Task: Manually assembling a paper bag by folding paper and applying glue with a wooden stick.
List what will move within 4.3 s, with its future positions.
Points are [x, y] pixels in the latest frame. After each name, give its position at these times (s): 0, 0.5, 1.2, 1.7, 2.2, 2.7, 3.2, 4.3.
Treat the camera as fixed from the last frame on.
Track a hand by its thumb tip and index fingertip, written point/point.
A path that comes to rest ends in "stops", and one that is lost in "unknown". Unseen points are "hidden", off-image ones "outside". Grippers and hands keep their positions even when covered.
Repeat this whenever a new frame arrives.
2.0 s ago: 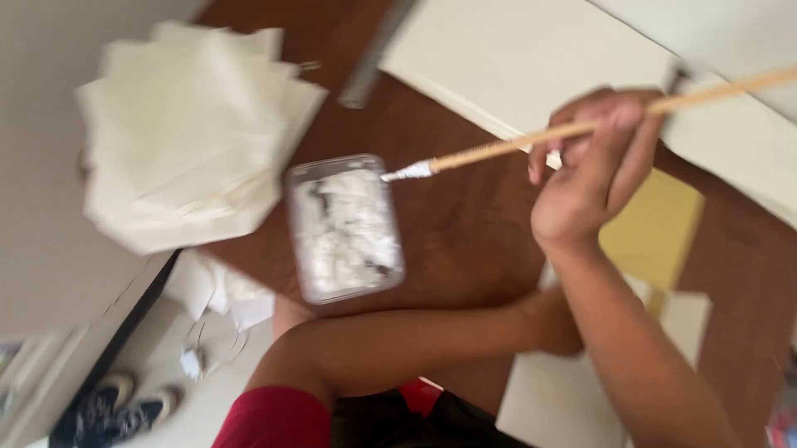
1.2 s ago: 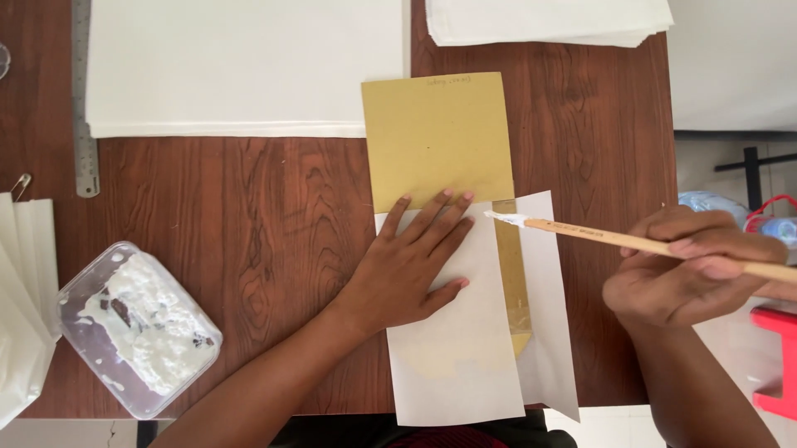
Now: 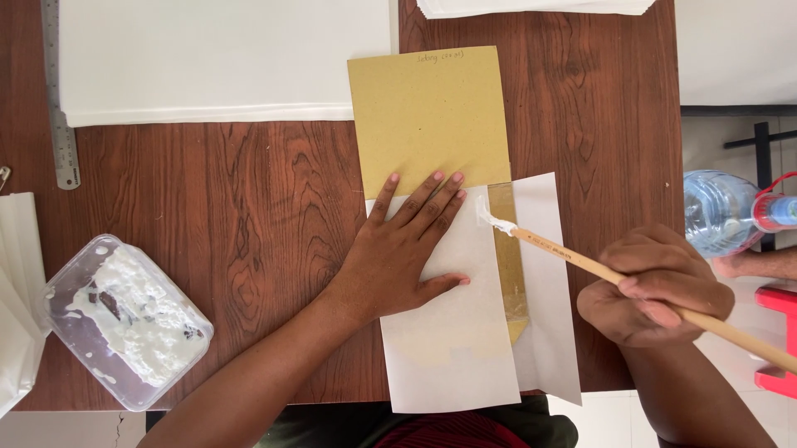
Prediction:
wooden glue stick: [623, 281] [611, 294] [625, 297] [611, 205] [613, 274] [601, 283] [618, 318] [621, 275]
left hand: [472, 278]/[464, 191] [472, 278]/[463, 191] [474, 310]/[463, 190] stops
right hand: [653, 293]/[636, 282] [624, 308]/[604, 285] [666, 303]/[620, 293] [603, 201]/[583, 219] [613, 275]/[602, 256] [599, 293]/[589, 266] [622, 319]/[601, 305] [626, 287]/[609, 258]

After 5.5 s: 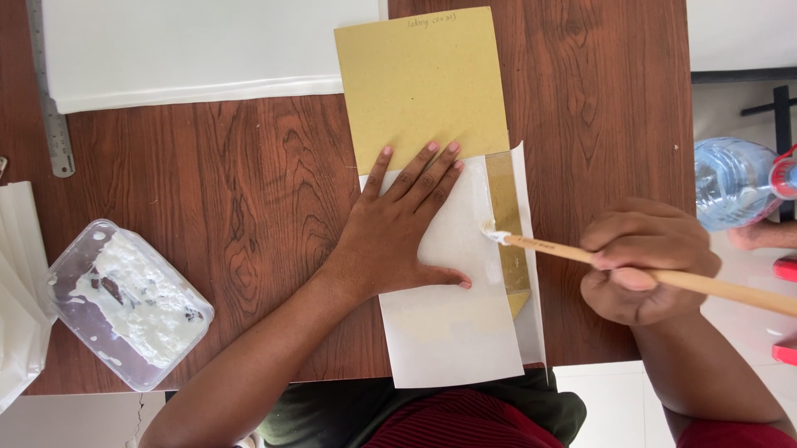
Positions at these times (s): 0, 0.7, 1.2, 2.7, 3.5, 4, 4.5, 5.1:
wooden glue stick: [623, 266] [623, 243] [603, 214] [627, 296] [637, 443] [681, 387] [691, 389] [676, 441]
left hand: [475, 287]/[460, 161] [479, 303]/[474, 186] [475, 321]/[473, 185] stops
right hand: [628, 272]/[603, 258] [607, 242]/[590, 254] [585, 212]/[571, 231] [625, 297]/[593, 303] [654, 447]/[635, 436] [748, 397]/[708, 385] [761, 387]/[731, 394] outside/[677, 430]

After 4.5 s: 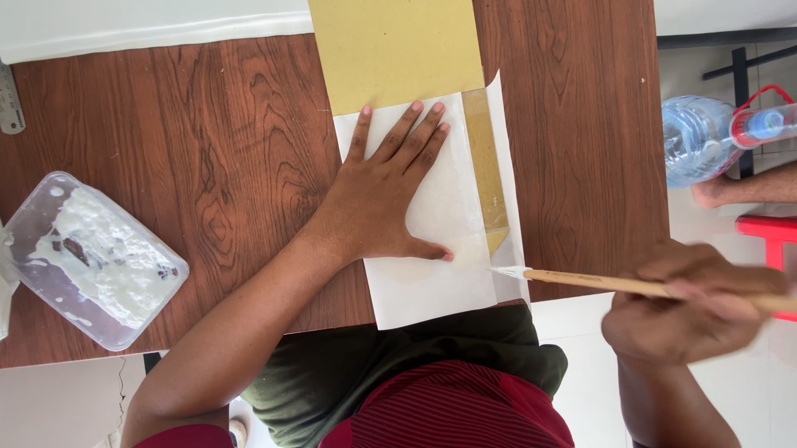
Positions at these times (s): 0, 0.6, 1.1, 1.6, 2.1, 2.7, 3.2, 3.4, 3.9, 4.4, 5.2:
wooden glue stick: [654, 290] [641, 337] [641, 324] [638, 245] [635, 278] [648, 333] [544, 398] [556, 407] [548, 388] [543, 396] [622, 381]
left hand: [454, 260]/[448, 122] [452, 261]/[446, 122] [454, 260]/[434, 136] [447, 256]/[436, 145] [448, 254]/[430, 200] [443, 255]/[430, 209] [440, 261]/[426, 210] [440, 261]/[427, 212] [451, 279]/[428, 211] [452, 270]/[432, 212] [449, 265]/[432, 211]
right hand: [716, 279]/[689, 287] [690, 357]/[642, 332] [687, 334]/[639, 317] [627, 247]/[589, 245] [638, 278]/[606, 277] [687, 358]/[654, 319] [546, 427]/[548, 411] [562, 447]/[563, 428] outside/[564, 419] [553, 429]/[554, 425] [672, 426]/[662, 400]

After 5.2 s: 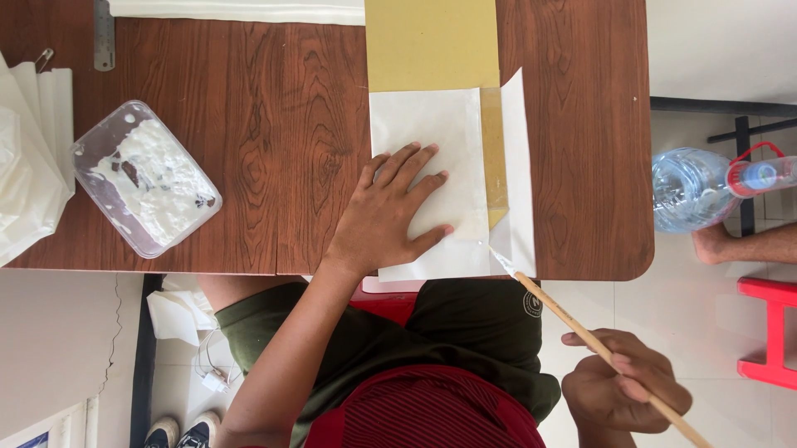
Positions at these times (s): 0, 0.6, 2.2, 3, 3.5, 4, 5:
wooden glue stick: [600, 350] [541, 352] [352, 110] [124, 114] stops
left hand: [452, 226]/[444, 179] [449, 227]/[440, 180] [461, 229]/[457, 176] [450, 211]/[456, 177] [423, 205]/[440, 162] [459, 201]/[467, 140] [462, 204]/[468, 136]
right hand: [640, 380]/[634, 365] [561, 405]/[557, 381] [352, 83]/[359, 110] [196, 87]/[195, 48] [486, 282]/[524, 226] [491, 252]/[491, 251] [474, 259]/[478, 258]

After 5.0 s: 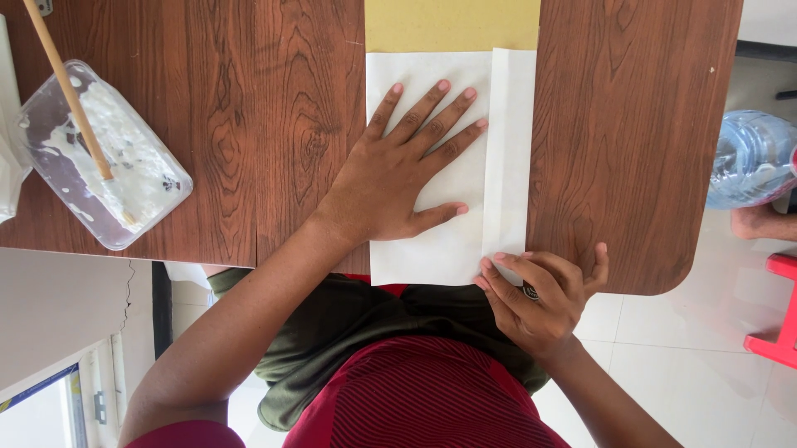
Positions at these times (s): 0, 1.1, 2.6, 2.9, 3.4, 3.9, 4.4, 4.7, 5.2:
folded white paper bag: [448, 168] [450, 173] [450, 179] [450, 179] [450, 179] [450, 179] [450, 179] [450, 179] [445, 194]
yellow cardboard template: [451, 37] [451, 37] [451, 37] [451, 37] [451, 37] [451, 37] [451, 37] [451, 37] [441, 67]
left hand: [470, 208]/[486, 121] [470, 208]/[487, 121] [466, 138]/[486, 62] [464, 142]/[493, 73] [459, 116]/[486, 72] [455, 267]/[469, 181] [423, 298]/[437, 246] [391, 253]/[435, 219] [398, 263]/[445, 191]
right hand: [480, 267]/[484, 267] [475, 268]/[481, 269] [509, 126]/[504, 58] [492, 183]/[496, 104] [453, 341]/[471, 276] [497, 332]/[515, 301] [500, 302]/[514, 273] [510, 292]/[518, 269] [491, 285]/[509, 239]

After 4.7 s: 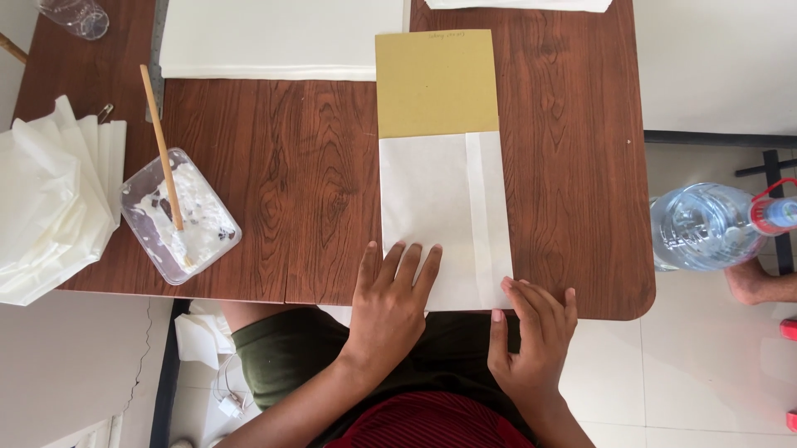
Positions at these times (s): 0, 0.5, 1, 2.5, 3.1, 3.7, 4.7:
folded white paper bag: [446, 221] [443, 235] [439, 231] [433, 232] [435, 233] [439, 232] [439, 216]
yellow cardboard template: [438, 124] [434, 144] [434, 141] [423, 151] [425, 152] [431, 153] [429, 136]
left hand: [401, 278]/[435, 247] [407, 288]/[441, 223] [431, 271]/[444, 249] [435, 227]/[434, 233] [435, 215]/[431, 223] [435, 209]/[432, 216] [422, 227]/[453, 204]
right hand: [501, 308]/[505, 286] [484, 299]/[492, 253] [480, 274]/[474, 223] [443, 235]/[441, 224] [456, 223]/[462, 235] [449, 219]/[461, 225] [463, 295]/[456, 266]

